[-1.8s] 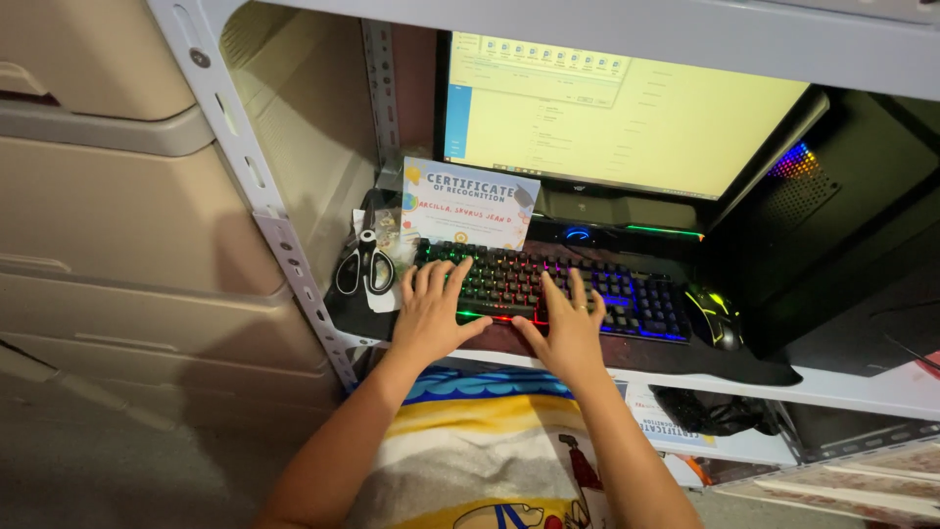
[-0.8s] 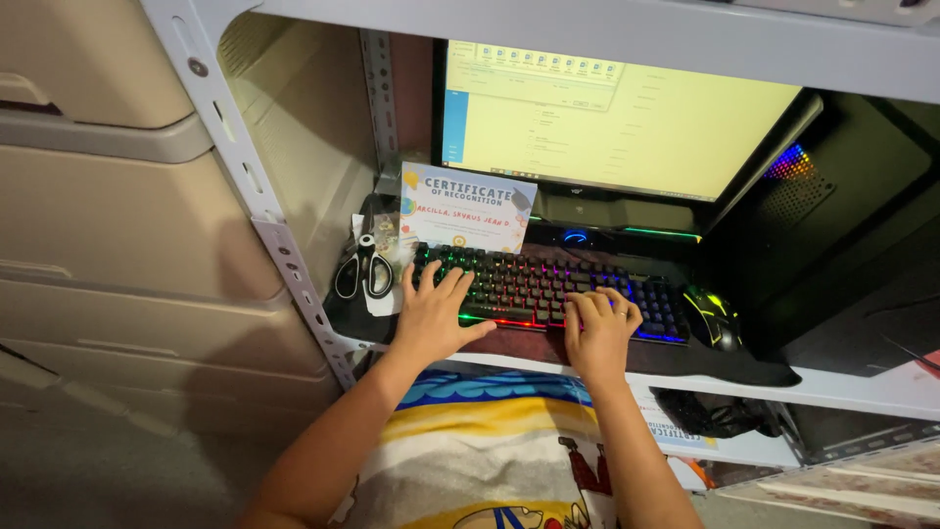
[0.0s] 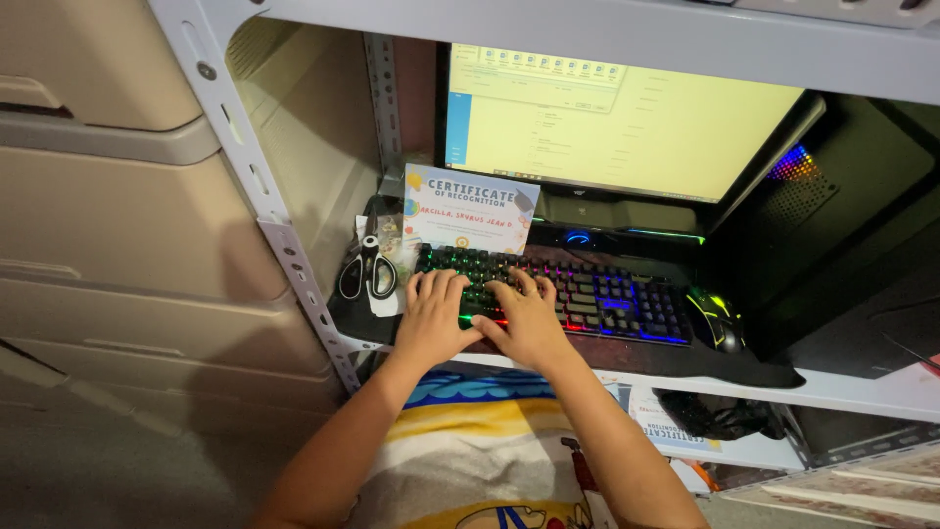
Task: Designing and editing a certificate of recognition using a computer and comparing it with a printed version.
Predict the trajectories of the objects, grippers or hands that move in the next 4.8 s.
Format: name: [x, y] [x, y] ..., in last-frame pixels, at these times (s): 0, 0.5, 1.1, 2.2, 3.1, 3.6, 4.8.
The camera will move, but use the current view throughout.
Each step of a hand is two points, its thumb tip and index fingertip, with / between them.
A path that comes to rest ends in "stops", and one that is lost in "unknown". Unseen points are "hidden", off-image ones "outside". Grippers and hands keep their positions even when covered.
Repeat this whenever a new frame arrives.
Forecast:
left hand: [483, 327]/[467, 284] [494, 329]/[480, 286] [488, 332]/[499, 293] [484, 336]/[438, 266] [478, 331]/[432, 280] [474, 326]/[431, 279] [522, 508]/[523, 496]
right hand: [475, 322]/[487, 285] [501, 314]/[519, 281] [517, 307]/[530, 286] [652, 315]/[678, 310] [685, 319]/[705, 294] [687, 316]/[704, 291] [695, 324]/[711, 298]

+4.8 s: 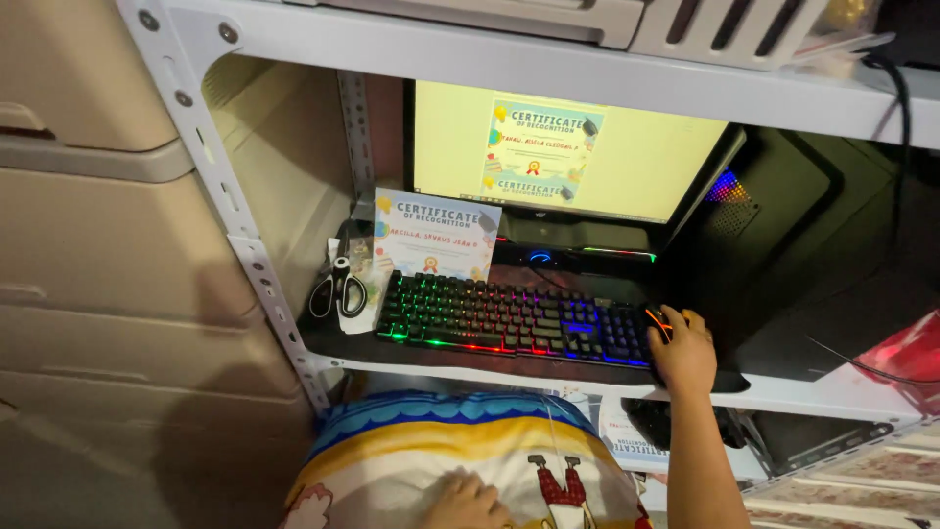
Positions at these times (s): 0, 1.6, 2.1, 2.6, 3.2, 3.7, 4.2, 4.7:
printed certificate of recognition: [435, 240] [435, 240] [435, 240] [435, 240] [435, 240] [416, 241] [403, 241] [390, 202]
black backlit gaming mouse: [661, 329] [742, 226] [742, 226] [742, 226] [684, 335] [674, 323] [665, 314] [658, 317]

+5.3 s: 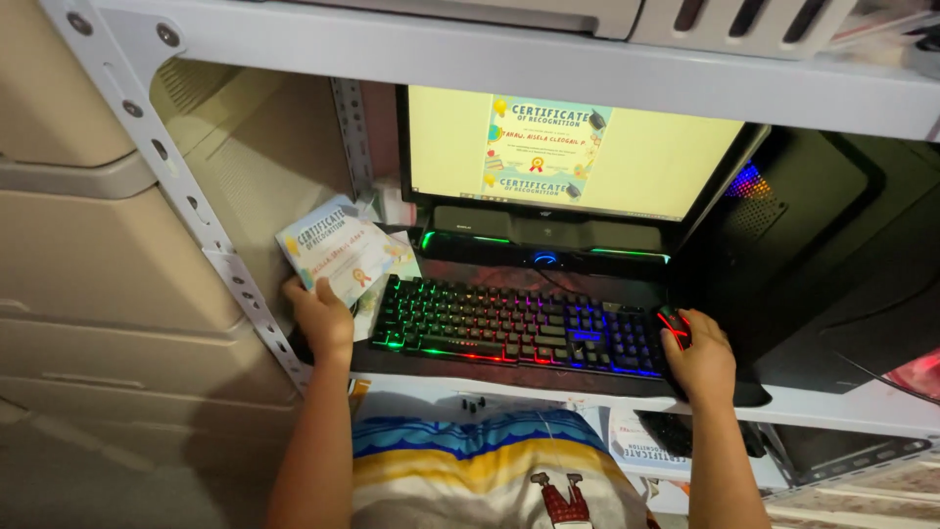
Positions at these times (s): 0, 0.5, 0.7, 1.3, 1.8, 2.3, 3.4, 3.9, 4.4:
printed certificate of recognition: [336, 253] [349, 247] [354, 251] [357, 259] stops
left hand: [321, 279]/[301, 277] [336, 294]/[308, 293] [344, 288]/[320, 284] [406, 320]/[370, 296] [445, 349]/[397, 311] [445, 350]/[407, 317] [443, 348]/[409, 319] [429, 351]/[400, 318] [422, 363]/[385, 331]
right hand: [662, 332]/[680, 312] [667, 333]/[684, 313] [668, 334]/[685, 314] [670, 336]/[684, 315] [674, 335]/[685, 314] [672, 335]/[685, 313] [665, 331]/[678, 305] [662, 333]/[668, 305] [653, 289]/[645, 287]

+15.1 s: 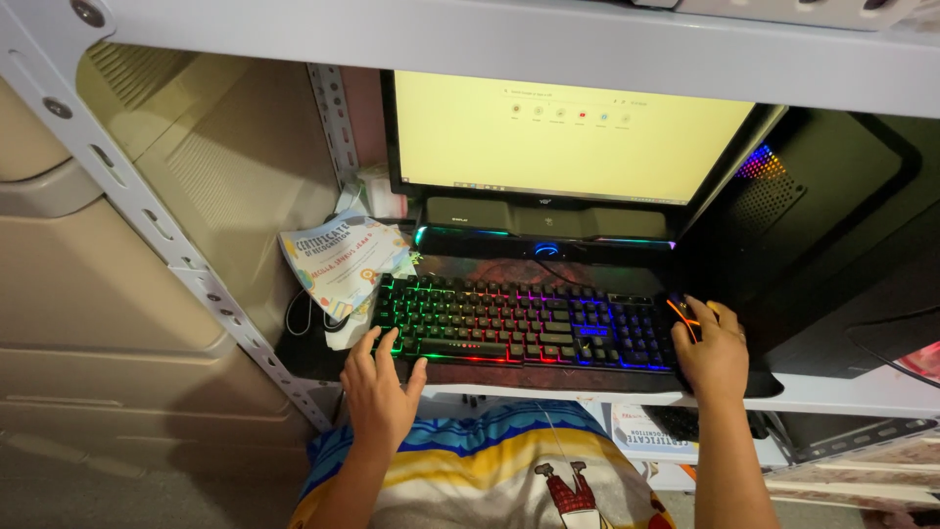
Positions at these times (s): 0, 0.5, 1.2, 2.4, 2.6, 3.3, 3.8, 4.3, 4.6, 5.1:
left hand: [422, 363]/[392, 332] [422, 363]/[393, 332] [423, 364]/[392, 331] [440, 366]/[463, 325] [443, 368]/[471, 329] [449, 358]/[407, 289] [441, 350]/[405, 292] stops

